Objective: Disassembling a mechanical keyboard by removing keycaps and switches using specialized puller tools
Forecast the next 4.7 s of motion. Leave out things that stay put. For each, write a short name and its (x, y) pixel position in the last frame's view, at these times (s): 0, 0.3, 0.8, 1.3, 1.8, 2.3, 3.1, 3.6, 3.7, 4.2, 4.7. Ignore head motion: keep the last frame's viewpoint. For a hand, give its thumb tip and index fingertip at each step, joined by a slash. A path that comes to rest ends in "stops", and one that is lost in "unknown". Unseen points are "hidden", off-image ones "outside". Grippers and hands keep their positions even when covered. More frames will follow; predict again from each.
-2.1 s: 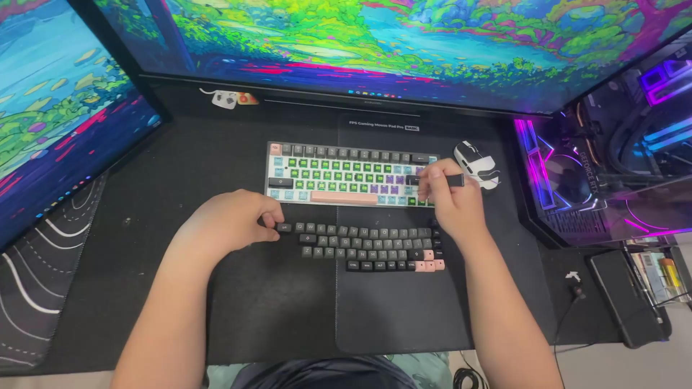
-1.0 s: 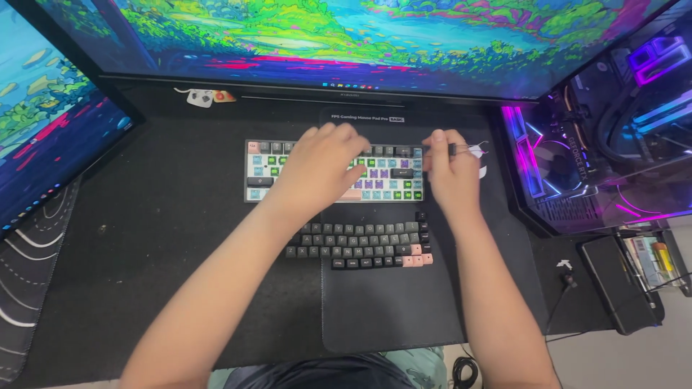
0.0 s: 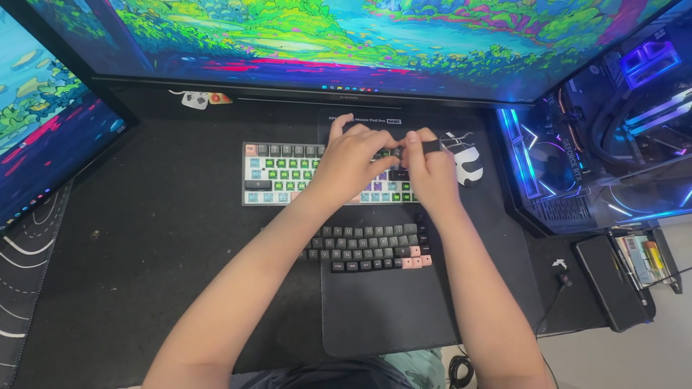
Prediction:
black wire keycap puller: (429, 147) (457, 162) (488, 153) (484, 154) (458, 149) (399, 151) (446, 158) (462, 156) (462, 158) (483, 152) (472, 153)
dark gray keycap: (398, 152) (414, 161) (413, 181) (412, 200) (412, 219) stops
dark gray keycap: (377, 153) (377, 153) (377, 153) (377, 153) (377, 153) (386, 155) (401, 158) (411, 161) (412, 160) hidden hidden
left hand: (392, 162)/(395, 149) (412, 173)/(419, 150) (411, 208)/(413, 207) (399, 216)/(390, 224) (390, 197)/(380, 215) (350, 149)/(358, 133) (399, 168)/(411, 141) (406, 170)/(413, 156) (409, 170)/(414, 155) (393, 219)/(393, 213) (392, 214)/(384, 220)
right hand: (413, 133)/(402, 148) (437, 148)/(419, 157) (465, 139)/(447, 148) (461, 140)/(442, 152) (443, 137)/(421, 147) (379, 145)/(383, 151) (432, 140)/(410, 150) (443, 141)/(417, 150) (442, 141)/(418, 150) (467, 133)/(439, 143) (466, 134)/(425, 146)

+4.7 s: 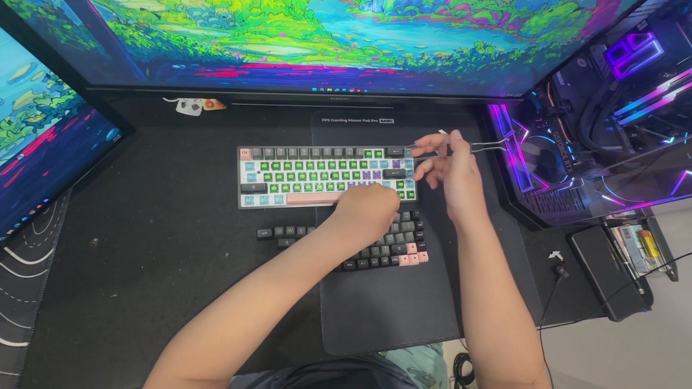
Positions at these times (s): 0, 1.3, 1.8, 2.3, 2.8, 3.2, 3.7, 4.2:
black wire keycap puller: (463, 149) (383, 142) (416, 140) (444, 147) (444, 145) (444, 142) (465, 137) (465, 138)
dark gray keycap: hidden (359, 153) (380, 151) (395, 156) (401, 160) (406, 163) (394, 212) hidden
left hand: (387, 213)/(380, 218) (349, 160)/(357, 142) (373, 161)/(379, 142) (395, 167)/(397, 145) (396, 167)/(402, 153) (411, 178)/(411, 155) (390, 216)/(397, 208) (377, 213)/(372, 216)
right hand: (455, 130)/(416, 144) (367, 139)/(369, 151) (397, 133)/(380, 144) (417, 141)/(398, 145) (419, 139)/(404, 147) (422, 138)/(407, 144) (440, 132)/(425, 135) (438, 134)/(422, 137)

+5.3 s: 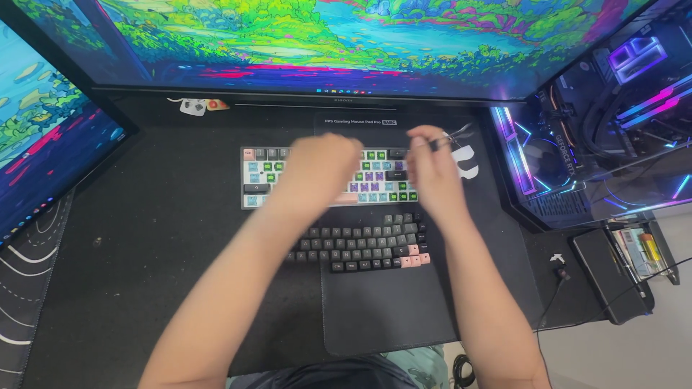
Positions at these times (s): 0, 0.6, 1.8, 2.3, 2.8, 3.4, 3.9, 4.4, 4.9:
black wire keycap puller: (437, 143) (371, 146) (451, 140) (449, 143) (400, 147) (353, 138) (381, 134) (443, 144) (449, 144)
dark gray keycap: hidden (348, 152) hidden hidden (377, 220) stops
left hand: (343, 162)/(347, 168) (343, 161)/(349, 141) (379, 201)/(381, 197) (369, 214)/(363, 219) (335, 173)/(335, 180) (319, 153)/(324, 149) (344, 157)/(347, 142) (375, 168)/(381, 159) (353, 215)/(356, 220)
right hand: (421, 141)/(407, 137) (357, 142)/(358, 154) (433, 129)/(409, 134) (437, 137)/(422, 126) (387, 142)/(377, 162) (336, 137)/(341, 145) (370, 127)/(357, 143) (428, 136)/(403, 142) (433, 135)/(410, 142)

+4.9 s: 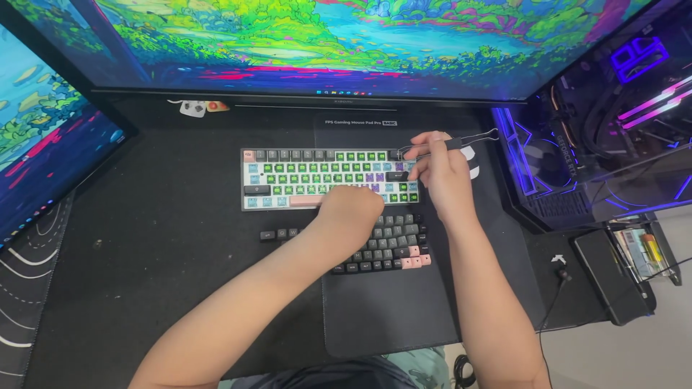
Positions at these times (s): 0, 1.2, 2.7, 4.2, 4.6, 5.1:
black wire keycap puller: (452, 144) (387, 148) (374, 136) (429, 144) (428, 143) (371, 143)
dark gray keycap: (330, 155) hidden (336, 149) hidden hidden (361, 224)
left hand: (355, 215)/(358, 220) (319, 165)/(316, 176) (335, 154)/(337, 143) (349, 218)/(345, 226) (355, 217)/(347, 224) (280, 146)/(283, 159)
right hand: (436, 135)/(412, 143) (369, 143)/(365, 141) (356, 129)/(343, 144) (413, 132)/(392, 142) (413, 133)/(392, 144) (353, 137)/(345, 143)

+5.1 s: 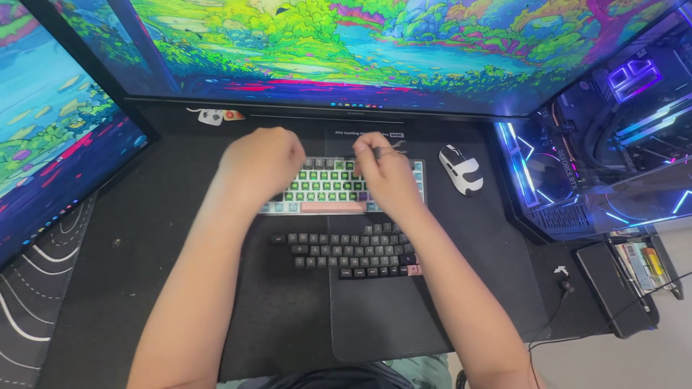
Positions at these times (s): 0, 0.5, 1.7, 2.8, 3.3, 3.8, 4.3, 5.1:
black wire keycap puller: (378, 151) (345, 147) (392, 190) (424, 176) (398, 168) (332, 149) (347, 141) (407, 192)
dark gray keycap: (329, 163) hidden (362, 204) hidden (358, 230) stops
dark gray keycap: (318, 162) (318, 162) (318, 162) (318, 162) (318, 162) (318, 162) (318, 162) (346, 217)
left hand: (293, 152)/(294, 165) (311, 165)/(315, 155) (354, 212)/(361, 199) (352, 229)/(353, 230) (322, 197)/(331, 198) (275, 167)/(275, 140) (296, 177)/(295, 160) (346, 224)/(349, 214)
right hand: (361, 146)/(354, 150) (329, 147)/(333, 158) (371, 187)/(357, 190) (406, 167)/(389, 169) (383, 159)/(372, 159) (314, 148)/(323, 156) (324, 139)/(323, 160) (386, 181)/(376, 192)

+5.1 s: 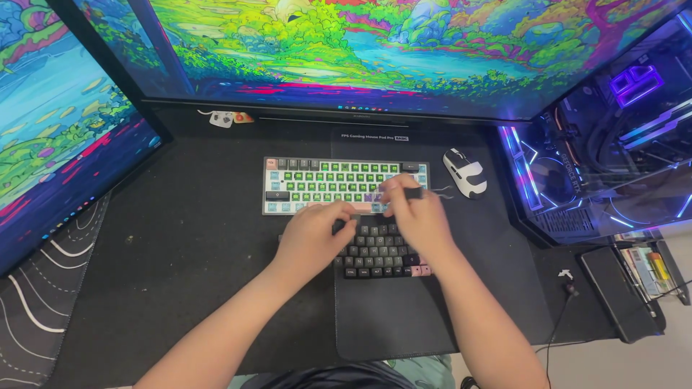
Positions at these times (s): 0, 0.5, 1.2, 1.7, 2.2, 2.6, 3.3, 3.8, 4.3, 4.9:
black wire keycap puller: (412, 193) (424, 188) (410, 190) (343, 158) (330, 143) (349, 153) (389, 206) (396, 193) (408, 188) (403, 186)
dark gray keycap: (314, 164) (314, 164) (314, 164) (314, 164) (316, 167) (319, 169) (353, 204) (357, 202) (350, 215) (343, 229)
left hand: (352, 224)/(355, 215) (351, 227)/(353, 232) (346, 229)/(348, 234) (301, 180)/(302, 180) (289, 173)/(286, 155) (319, 181)/(313, 161) (351, 212)/(351, 198) (350, 210)/(355, 197) (344, 229)/(334, 226) (333, 211)/(329, 217)
right hand: (392, 182)/(381, 193) (404, 177)/(391, 189) (386, 183)/(381, 190) (321, 149)/(323, 164) (311, 145)/(323, 160) (321, 151)/(326, 178) (365, 193)/(355, 200) (370, 186)/(361, 192) (385, 181)/(374, 186) (394, 172)/(370, 177)

